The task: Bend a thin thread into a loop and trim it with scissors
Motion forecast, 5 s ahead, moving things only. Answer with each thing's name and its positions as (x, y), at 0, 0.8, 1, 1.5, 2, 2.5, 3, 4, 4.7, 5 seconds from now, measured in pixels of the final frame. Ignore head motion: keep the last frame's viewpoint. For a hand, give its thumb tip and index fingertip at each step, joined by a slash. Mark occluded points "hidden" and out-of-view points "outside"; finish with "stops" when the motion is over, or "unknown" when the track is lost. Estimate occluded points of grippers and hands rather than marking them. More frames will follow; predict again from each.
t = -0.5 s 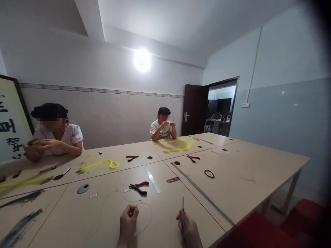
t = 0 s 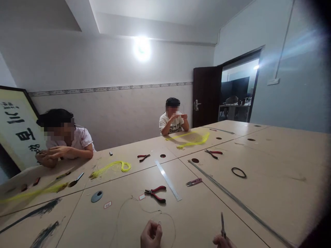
metal scissors: (207, 215) (188, 188) (196, 170) (191, 171) (188, 171) (186, 168) (185, 169) (186, 171) (185, 173) (182, 172)
thin thread with small loop: (156, 212) (158, 183) (167, 184) (170, 182) (172, 181) (170, 177) stops

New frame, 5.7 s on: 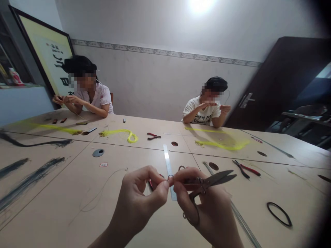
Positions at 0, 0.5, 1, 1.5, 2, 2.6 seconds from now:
metal scissors: (204, 185) (199, 190) (194, 190) (210, 183) (195, 244) hidden
thin thread with small loop: (170, 179) (169, 181) (159, 172) (154, 171) (158, 192) (167, 205)
left hand: (166, 182)/(162, 193) (166, 183)/(163, 197) (154, 174)/(153, 183) (152, 174)/(147, 187) (154, 194)/(146, 210) (162, 206)/(152, 225)
right hand: (175, 183)/(174, 184) (174, 183)/(174, 188) (182, 178)/(180, 184) (191, 185)/(200, 192) outside/(193, 242) unknown

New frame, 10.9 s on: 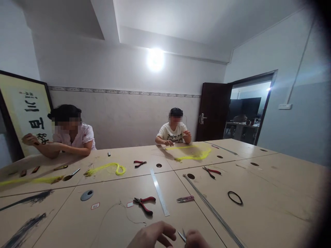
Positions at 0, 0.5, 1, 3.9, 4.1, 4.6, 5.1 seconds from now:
metal scissors: hidden hidden hidden hidden (171, 233) (171, 233) (184, 244)
thin thread with small loop: hidden (158, 209) (157, 191) (156, 201) (156, 196) (153, 197) (154, 198)

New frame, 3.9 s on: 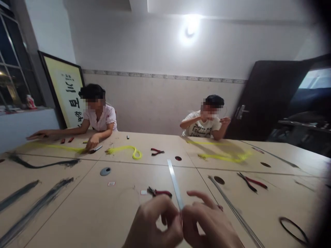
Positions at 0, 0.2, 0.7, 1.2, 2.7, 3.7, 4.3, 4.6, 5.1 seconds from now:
thin thread with small loop: (180, 215) (182, 209) (177, 210) (179, 215) (167, 208) (184, 219) (184, 222) (180, 222) (182, 220)
left hand: (175, 217)/(175, 228) (178, 212)/(178, 221) (173, 213)/(171, 224) (175, 221)/(174, 233) (164, 210)/(162, 223) (182, 220)/(180, 236) (186, 222)/(188, 234) (186, 222)/(185, 240) (186, 222)/(182, 237)
right hand: (187, 209)/(186, 224) (188, 210)/(186, 219) outside outside unknown

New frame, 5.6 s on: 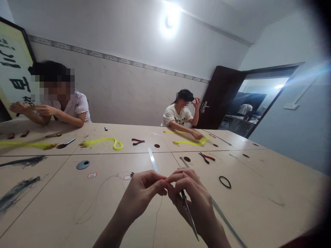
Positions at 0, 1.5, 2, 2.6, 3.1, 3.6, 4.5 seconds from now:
metal scissors: (186, 205) hidden (180, 181) (176, 175) (170, 188) (171, 190) (173, 190)
thin thread with small loop: (166, 181) hidden hidden (156, 173) (159, 173) (162, 175) (160, 177)
right hand: (170, 183)/(175, 198) (175, 169)/(179, 186) (170, 171)/(174, 180) (165, 181)/(167, 179) (159, 204)/(176, 199) (159, 212)/(181, 202) (164, 195)/(177, 205)

